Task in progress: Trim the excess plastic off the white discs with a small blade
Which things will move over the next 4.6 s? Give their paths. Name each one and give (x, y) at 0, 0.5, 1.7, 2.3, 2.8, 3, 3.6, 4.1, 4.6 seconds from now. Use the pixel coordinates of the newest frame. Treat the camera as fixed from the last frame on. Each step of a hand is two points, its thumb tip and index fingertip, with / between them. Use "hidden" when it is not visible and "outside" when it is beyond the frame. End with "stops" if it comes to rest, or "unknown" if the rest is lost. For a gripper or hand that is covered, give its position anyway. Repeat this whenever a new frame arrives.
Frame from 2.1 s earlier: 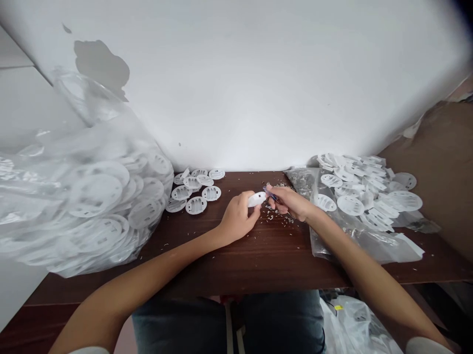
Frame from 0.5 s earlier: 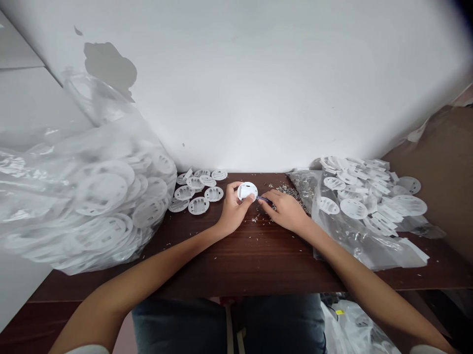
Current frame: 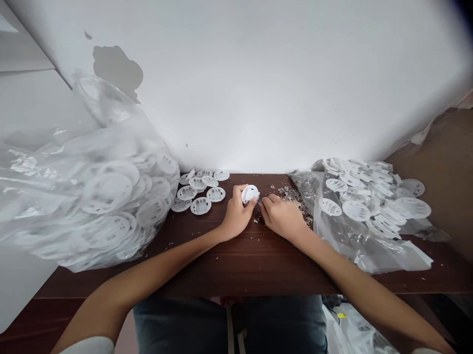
white slotted plastic disc: (251, 194) (250, 193) (261, 195) (261, 194) (265, 188) (258, 186) hidden hidden hidden
small purple-handled blade: (260, 203) (260, 201) (277, 190) (278, 191) (286, 190) (277, 188) (327, 179) (298, 181) (297, 188)
left hand: (256, 198)/(248, 187) (256, 195)/(247, 187) (267, 207)/(265, 182) (274, 203)/(264, 176) (266, 191)/(263, 197) (260, 187)/(256, 197) (205, 171)/(194, 186) (242, 177)/(247, 186) (258, 182)/(256, 179)
right hand: (263, 205)/(267, 208) (264, 202)/(267, 203) (270, 193)/(273, 199) (272, 192)/(276, 200) (275, 188)/(274, 194) (272, 187)/(269, 190) (333, 184)/(330, 183) (304, 181)/(295, 174) (287, 184)/(283, 181)

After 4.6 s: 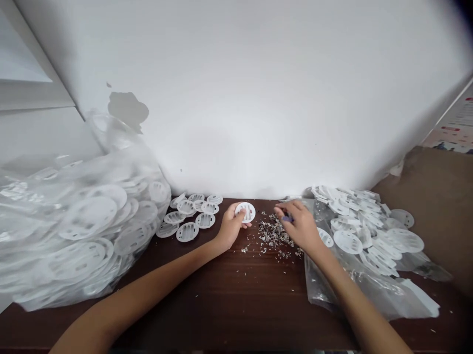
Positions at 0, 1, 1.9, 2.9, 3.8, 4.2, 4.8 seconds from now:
white slotted plastic disc: (245, 212) (251, 216) (256, 223) (255, 222) (254, 216) stops
small purple-handled blade: (286, 217) (276, 214) (271, 217) (270, 217) (270, 221) (266, 224) (264, 224)
left hand: (248, 209)/(247, 206) (248, 210)/(251, 207) (255, 216)/(258, 214) (254, 215)/(257, 213) (252, 214)/(254, 214) (254, 215)/(253, 217) (251, 215)/(251, 219)
right hand: (276, 213)/(273, 210) (271, 213)/(270, 215) (259, 217)/(259, 214) (257, 218)/(259, 215) (259, 217)/(262, 215) (256, 221)/(259, 215) (255, 220)/(255, 216)

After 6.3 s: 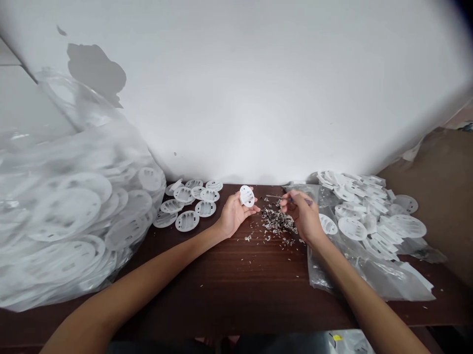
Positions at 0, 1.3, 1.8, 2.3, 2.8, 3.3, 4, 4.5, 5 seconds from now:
white slotted plastic disc: (247, 196) (252, 202) (253, 202) (253, 203) (252, 205) (251, 207) stops
small purple-handled blade: (287, 198) (278, 208) (279, 211) (278, 211) (278, 214) (274, 216) stops
left hand: (239, 191)/(252, 190) (249, 196)/(258, 192) (250, 196)/(259, 193) (251, 197)/(259, 194) (249, 199)/(259, 197) (247, 201)/(258, 199) (248, 197)/(257, 198) stops
right hand: (293, 191)/(286, 198) (276, 209)/(273, 209) (275, 210)/(271, 211) (276, 211)/(271, 212) (275, 213)/(271, 215) (271, 217)/(267, 225) (269, 211)/(267, 219) stops

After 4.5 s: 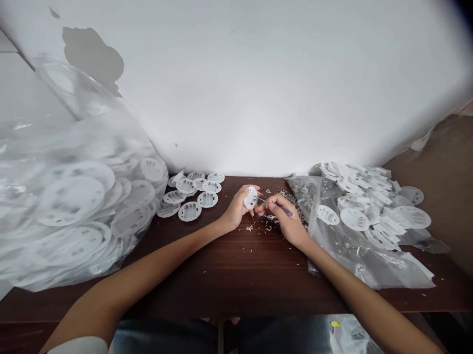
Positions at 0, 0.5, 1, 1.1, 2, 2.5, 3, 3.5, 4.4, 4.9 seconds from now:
left hand: (248, 188)/(258, 189) (248, 188)/(258, 189) (250, 191)/(260, 191) (251, 191)/(260, 192) (249, 189)/(257, 191) (249, 189)/(257, 192) (248, 188)/(257, 191) (247, 188)/(257, 191) (249, 189)/(257, 191) (247, 178)/(258, 190)
right hand: (270, 202)/(268, 210) (269, 203)/(268, 210) (269, 203)/(268, 212) (269, 204)/(268, 213) (271, 208)/(268, 210) (270, 209)/(268, 211) (269, 209)/(267, 211) (269, 209)/(266, 211) (269, 207)/(267, 215) (271, 203)/(272, 201)

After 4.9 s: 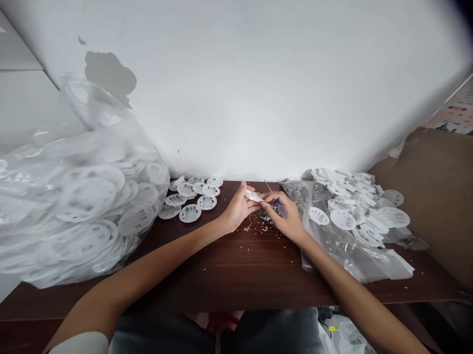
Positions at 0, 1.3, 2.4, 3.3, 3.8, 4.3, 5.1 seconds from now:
white slotted plastic disc: (253, 196) (249, 199) (248, 200) (247, 201) (248, 201) (247, 200) (261, 209)
small purple-handled blade: (276, 200) (268, 207) (262, 205) (261, 206) (259, 206) (272, 198) (271, 200)
left hand: (245, 182)/(255, 193) (254, 199)/(252, 193) (254, 199)/(247, 195) (255, 203)/(247, 200) (255, 202)/(249, 200) (255, 200)/(249, 195) (263, 215)/(255, 199)
right hand: (266, 204)/(267, 202) (266, 207)/(270, 211) (263, 206)/(268, 210) (261, 208)/(268, 213) (260, 210)/(265, 213) (271, 199)/(275, 205) (266, 205)/(271, 208)

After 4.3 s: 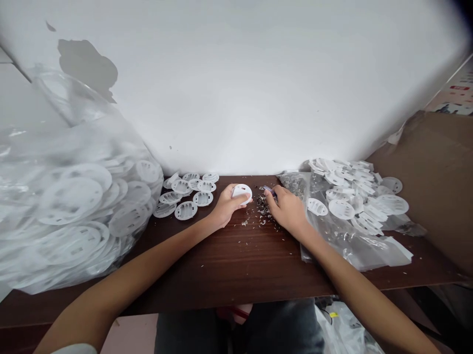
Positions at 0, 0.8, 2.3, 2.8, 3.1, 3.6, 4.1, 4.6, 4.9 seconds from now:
white slotted plastic disc: (242, 194) (257, 202) (240, 187) (243, 189) (247, 192) (251, 196) stops
small purple-handled blade: (268, 191) (267, 193) (265, 197) (270, 190) (272, 187) (274, 193) (276, 200) (275, 195) (273, 195)
left hand: (251, 193)/(244, 188) (259, 208)/(251, 192) (246, 187)/(242, 181) (248, 192)/(248, 187) (249, 197)/(253, 191) (252, 200)/(255, 196) (252, 197)/(253, 191) stops
right hand: (267, 191)/(272, 198) (262, 198)/(267, 201) (264, 201)/(264, 201) (266, 193)/(267, 197) (267, 191)/(269, 196) (276, 197)/(273, 196) (279, 206)/(276, 207) (276, 201)/(276, 201) (273, 199)/(274, 202)

